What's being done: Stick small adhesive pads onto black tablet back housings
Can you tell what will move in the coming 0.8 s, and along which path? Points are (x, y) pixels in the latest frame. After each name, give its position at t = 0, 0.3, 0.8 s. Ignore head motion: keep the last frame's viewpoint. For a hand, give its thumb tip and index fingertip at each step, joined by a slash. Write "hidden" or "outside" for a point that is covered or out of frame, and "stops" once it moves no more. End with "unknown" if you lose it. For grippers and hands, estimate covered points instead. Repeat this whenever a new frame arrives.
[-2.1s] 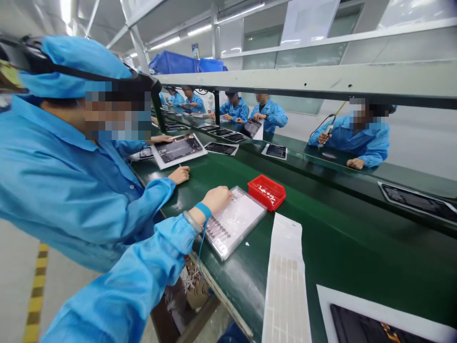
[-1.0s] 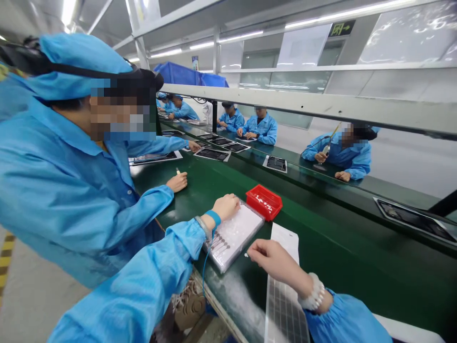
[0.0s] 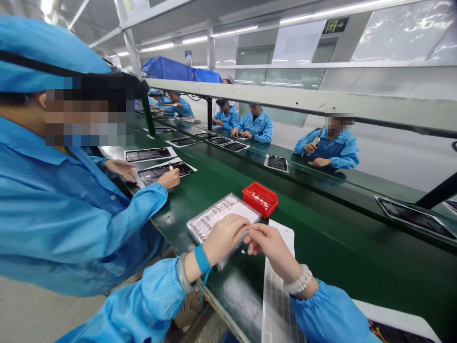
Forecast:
small round adhesive part: (248, 230) (250, 230) (258, 245)
left hand: (247, 225)/(250, 226) (249, 233)/(250, 234) (231, 226)/(240, 219)
right hand: (246, 230)/(246, 235) (248, 233)/(246, 237) (260, 249)/(259, 255)

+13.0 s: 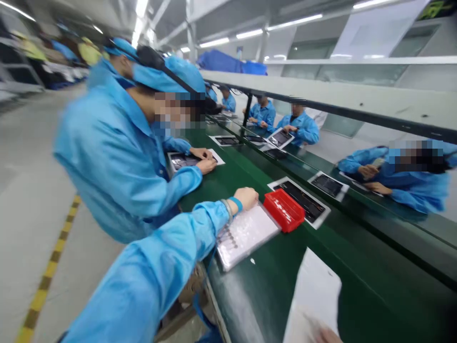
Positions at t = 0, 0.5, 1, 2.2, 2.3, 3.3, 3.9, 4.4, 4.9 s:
small round adhesive part: hidden hidden hidden (257, 232) (258, 232) (268, 233) (271, 252) (273, 247) (274, 246)
left hand: (261, 204)/(259, 199) (269, 232)/(266, 229) (261, 254)/(254, 244) (253, 233)/(255, 236) (253, 233)/(255, 236) (251, 222)/(249, 226) (246, 269)/(258, 262) (252, 266)/(254, 268) (247, 223)/(251, 226)

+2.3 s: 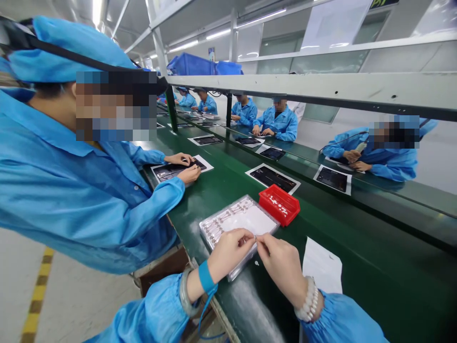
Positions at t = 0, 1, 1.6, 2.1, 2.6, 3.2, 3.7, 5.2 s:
small round adhesive part: (256, 238) (278, 232) (282, 252) (285, 250) (284, 247) (271, 259) stops
small round adhesive part: hidden hidden hidden hidden hidden hidden (250, 208) (278, 239)
left hand: (250, 240)/(254, 243) (247, 227)/(246, 232) (250, 282)/(262, 270) (255, 277)/(258, 277) (242, 229)/(248, 232) (250, 209)/(248, 204) (253, 212)/(249, 213) (238, 218)/(238, 222)
right hand: (262, 242)/(259, 247) (267, 241)/(268, 248) (279, 257)/(278, 267) (280, 254)/(276, 256) (281, 253)/(279, 254) (283, 256)/(283, 258) (265, 233)/(263, 240) (280, 244)/(281, 251)

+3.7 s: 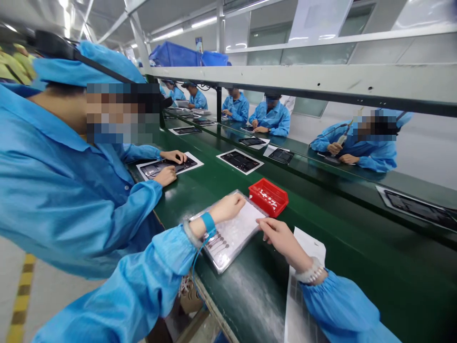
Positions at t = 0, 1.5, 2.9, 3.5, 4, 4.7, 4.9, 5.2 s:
small round adhesive part: (244, 201) (270, 228) (269, 233) stops
small round adhesive part: hidden hidden hidden (252, 214) (254, 221) (268, 250) (264, 250) (264, 248)
left hand: (247, 204)/(243, 206) (233, 211)/(233, 215) (248, 194)/(244, 192) (251, 212)/(252, 213) (253, 223)/(250, 224) (233, 212)/(234, 214) (236, 211)/(234, 214) (233, 202)/(230, 200)
right hand: (258, 223)/(256, 229) (272, 232)/(273, 238) (270, 227)/(268, 230) (250, 216)/(253, 223) (253, 223)/(255, 230) (272, 254)/(269, 257) (268, 253)/(263, 252) (268, 248)/(265, 252)

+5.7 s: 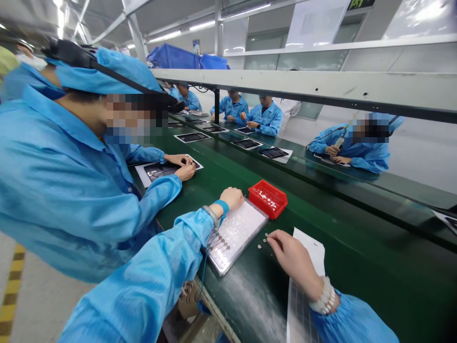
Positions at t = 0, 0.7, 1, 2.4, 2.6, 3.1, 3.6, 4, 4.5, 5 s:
small round adhesive part: hidden (249, 232) (249, 230) (273, 229) (274, 228) hidden hidden hidden hidden hidden
small round adhesive part: hidden hidden hidden hidden hidden hidden (254, 203) (254, 225) (256, 225) (257, 227)
left hand: (247, 197)/(245, 193) (249, 234)/(253, 226) (247, 230)/(249, 233) (234, 206)/(233, 206) (236, 199)/(233, 196) (245, 199)/(242, 194) (253, 206)/(252, 208) (255, 227)/(256, 226) (254, 224)/(253, 229) (253, 227)/(255, 232)
right hand: (269, 239)/(268, 245) (249, 239)/(250, 243) (250, 236)/(247, 236) (279, 232)/(276, 231) (279, 233)/(276, 231) (277, 226)/(275, 229) (269, 218)/(265, 227) (254, 228)/(255, 234) (258, 233)/(258, 233) (259, 231)/(257, 234)

